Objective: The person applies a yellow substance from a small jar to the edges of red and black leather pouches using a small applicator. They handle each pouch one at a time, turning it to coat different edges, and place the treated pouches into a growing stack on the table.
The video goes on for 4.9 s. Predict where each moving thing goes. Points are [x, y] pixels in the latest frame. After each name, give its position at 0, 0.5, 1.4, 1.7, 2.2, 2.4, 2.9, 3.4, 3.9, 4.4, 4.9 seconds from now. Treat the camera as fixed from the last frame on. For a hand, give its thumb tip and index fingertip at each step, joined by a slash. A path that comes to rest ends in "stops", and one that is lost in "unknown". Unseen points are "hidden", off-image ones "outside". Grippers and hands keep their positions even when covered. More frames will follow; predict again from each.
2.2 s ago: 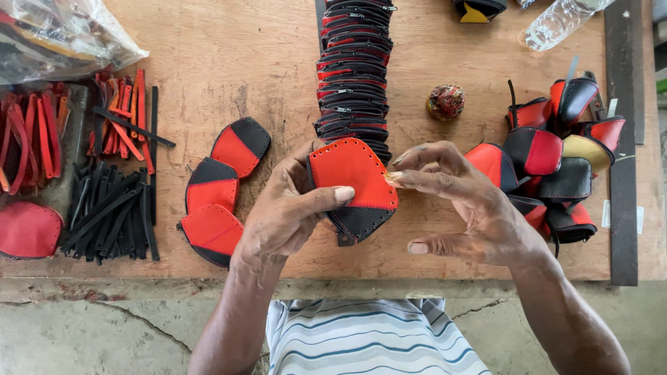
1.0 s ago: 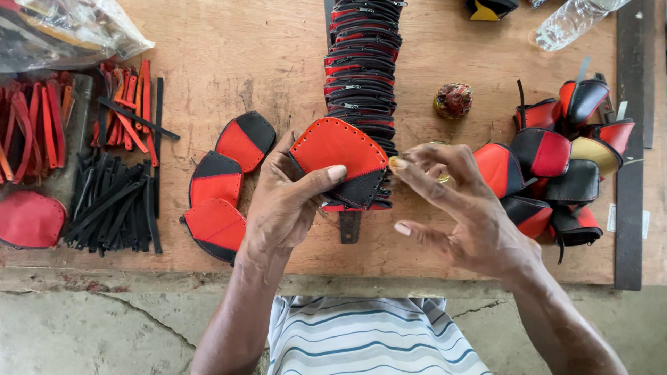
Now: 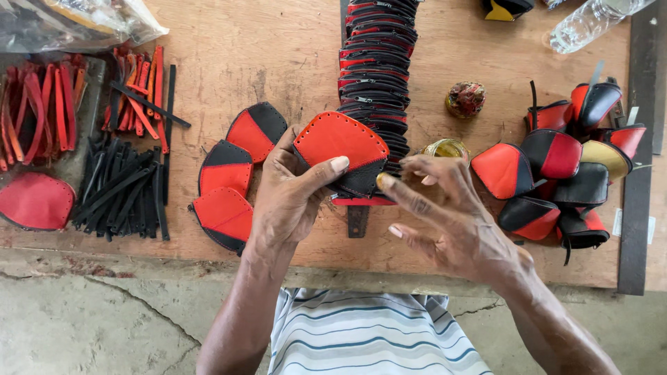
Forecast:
red and black leather pouch: [342, 153] [368, 234] [374, 217] [375, 218] [375, 213] stops
red and black leather pouch: [256, 131] [256, 131] [256, 131] [256, 131] [256, 131] [256, 131] [291, 148] [293, 163] [356, 213] [357, 239] [356, 250]
left hand: [341, 160]/[327, 130] [350, 230]/[350, 216] [365, 223]/[379, 213] [366, 224]/[380, 214] [356, 223]/[379, 206] [298, 173]/[295, 150] [289, 158]/[283, 131] [295, 162]/[282, 152] [365, 219]/[372, 190] [364, 243]/[368, 229] [364, 261]/[369, 241]
right hand: [393, 237]/[383, 188] [451, 214]/[464, 185] [454, 210]/[462, 183] [451, 213]/[460, 186] [433, 222]/[439, 191] [401, 232]/[399, 202] [380, 240]/[370, 209] [452, 205]/[446, 159] [467, 223]/[476, 186] [434, 301]/[433, 219] [406, 306]/[401, 227]

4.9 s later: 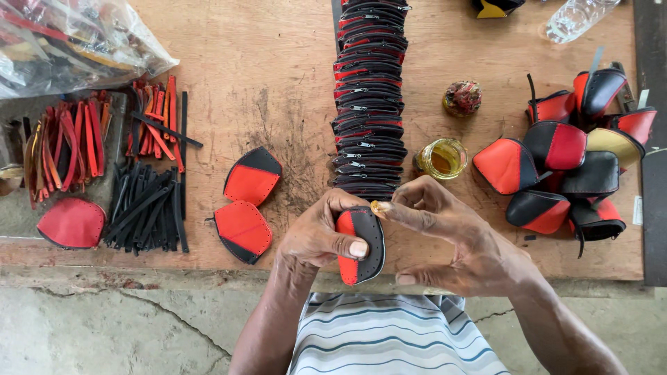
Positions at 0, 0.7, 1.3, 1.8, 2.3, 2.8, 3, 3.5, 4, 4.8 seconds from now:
red and black leather pouch: [360, 246] [344, 235] [369, 239] [391, 251] [389, 256] [384, 248] [375, 232] [365, 203] [360, 200] [364, 205]
left hand: [362, 252]/[369, 235] [341, 239]/[350, 222] [367, 245]/[378, 219] [392, 259]/[399, 242] [389, 265]/[397, 249] [388, 258]/[396, 237] [378, 236]/[387, 213] [368, 194]/[377, 177] [364, 193]/[371, 175] [368, 201]/[377, 184]
right hand: [404, 294]/[387, 215] [392, 242]/[370, 226] [472, 203]/[469, 160] [471, 196]/[454, 161] [496, 260]/[518, 176] [446, 310]/[413, 212] [441, 305]/[414, 217] [431, 216]/[401, 203] [427, 222]/[391, 213] [421, 226]/[398, 194]

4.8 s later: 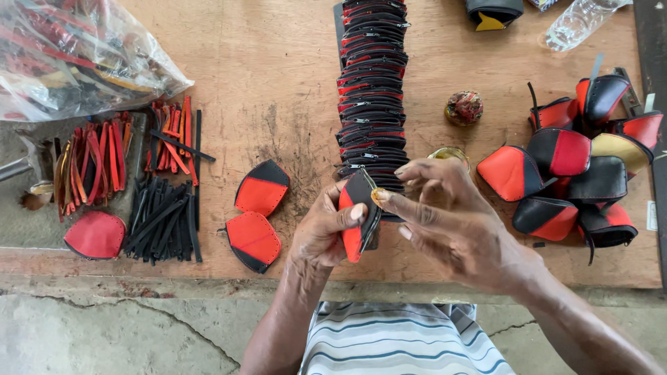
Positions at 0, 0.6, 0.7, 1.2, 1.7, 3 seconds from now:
red and black leather pouch: [359, 215] [372, 211] [376, 210] [386, 206] [394, 210] [382, 195]
left hand: [359, 210]/[369, 194] [371, 210]/[376, 172] [376, 209]/[383, 173] [386, 212]/[391, 168] [397, 217]/[398, 170] [385, 201]/[386, 161]
right hand: [411, 233]/[384, 202] [469, 217]/[460, 171] [460, 209]/[444, 167] [477, 216]/[476, 181] [464, 277]/[454, 177] [444, 240]/[423, 220]

